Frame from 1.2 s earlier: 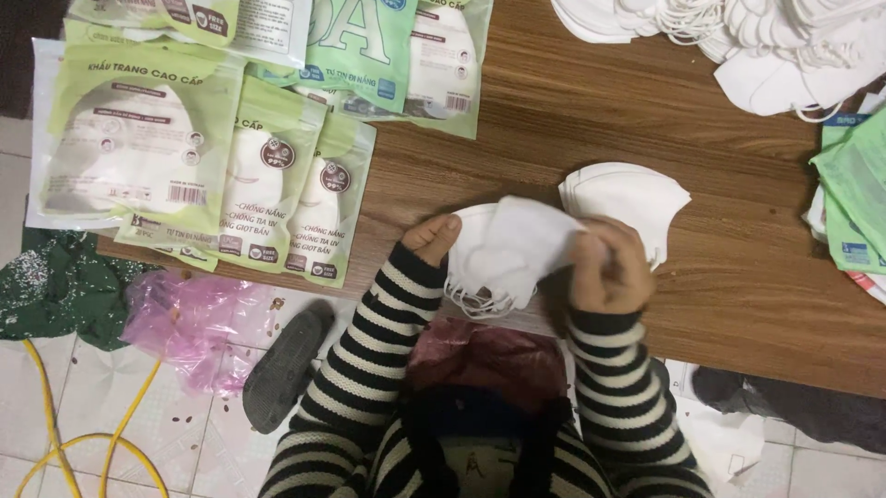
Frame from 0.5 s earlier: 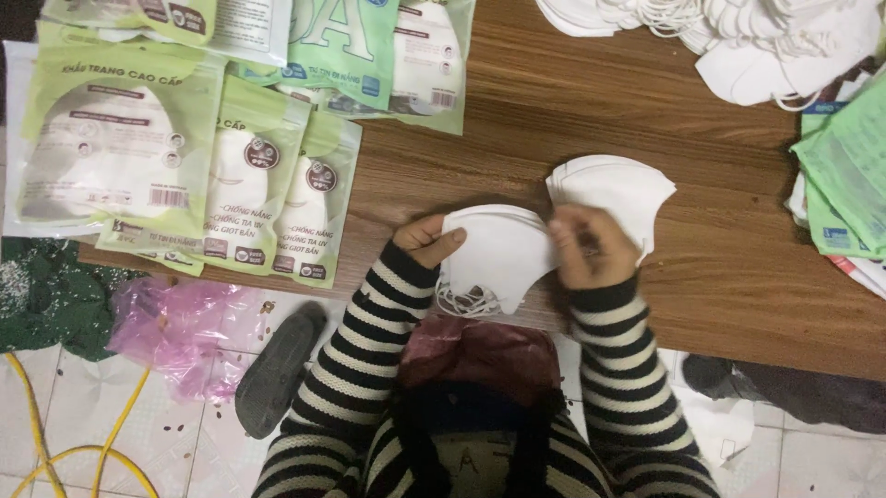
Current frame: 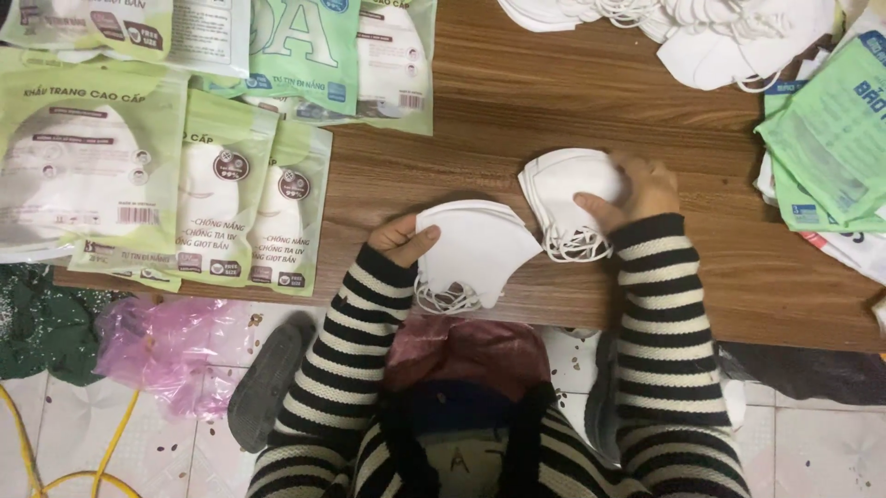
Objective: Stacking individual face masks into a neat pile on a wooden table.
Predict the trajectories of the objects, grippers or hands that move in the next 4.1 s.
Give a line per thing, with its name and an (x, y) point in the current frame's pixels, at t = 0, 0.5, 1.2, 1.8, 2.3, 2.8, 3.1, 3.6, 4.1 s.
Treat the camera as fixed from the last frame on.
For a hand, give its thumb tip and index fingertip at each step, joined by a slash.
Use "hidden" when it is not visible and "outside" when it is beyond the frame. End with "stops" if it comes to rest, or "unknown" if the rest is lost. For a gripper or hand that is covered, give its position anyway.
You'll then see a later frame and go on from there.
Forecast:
stack of white face masks: (472, 250) (465, 234) (468, 242) (470, 241) (452, 238) (469, 241) stops
white folded face mask: (473, 253) (466, 235) hidden hidden hidden hidden hidden hidden hidden
white folded face mask: (581, 192) (615, 202) (471, 246) (473, 245) hidden hidden hidden hidden hidden
white folded face mask: hidden (563, 187) (563, 187) (576, 190) (515, 247) (466, 248) stops
left hand: (444, 228)/(446, 216) (426, 215)/(435, 200) (434, 218)/(433, 204) stops
right hand: (580, 199)/(615, 163) (639, 189)/(664, 191) (565, 185)/(582, 168) (605, 175)/(615, 176) (561, 215)/(563, 201) (517, 190)/(526, 186) (585, 181)/(616, 144) (587, 179)/(616, 157) (594, 172)/(610, 173)

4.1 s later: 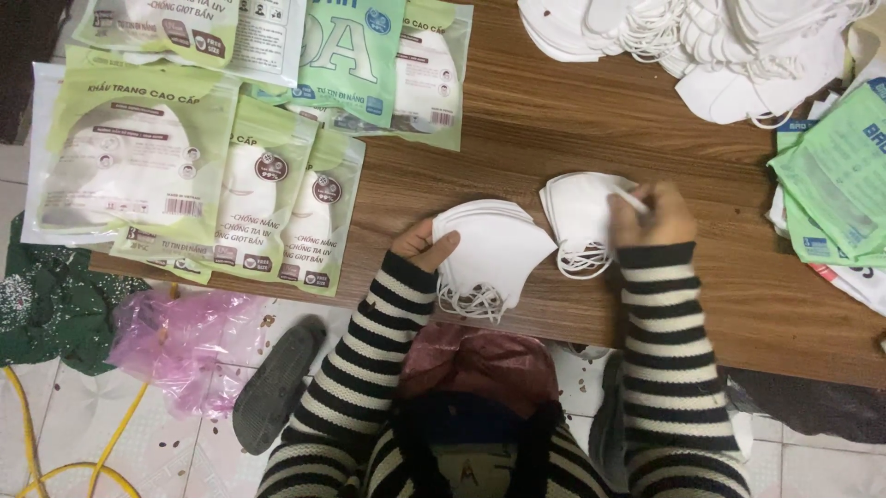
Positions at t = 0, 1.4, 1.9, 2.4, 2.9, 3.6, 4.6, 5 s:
white folded face mask: (592, 206) (489, 248) (490, 246) (490, 246) hidden hidden hidden hidden
white folded face mask: hidden (588, 208) (588, 208) (618, 186) (485, 254) stops
white folded face mask: hidden hidden hidden (573, 209) (573, 209) (573, 209) (598, 217) (597, 216)
left hand: (462, 228)/(458, 216) (456, 231)/(445, 199) (461, 239)/(467, 223) (455, 236)/(464, 223) (456, 226)/(462, 218) (451, 227)/(461, 226) (458, 226)/(466, 221) (459, 228)/(468, 221)
right hand: (611, 195)/(626, 196) (587, 205)/(629, 163) (596, 201)/(634, 193) (655, 178)/(664, 187) (500, 219)/(508, 204) (593, 205)/(629, 175) (608, 209)/(637, 200) (608, 212)/(635, 202)

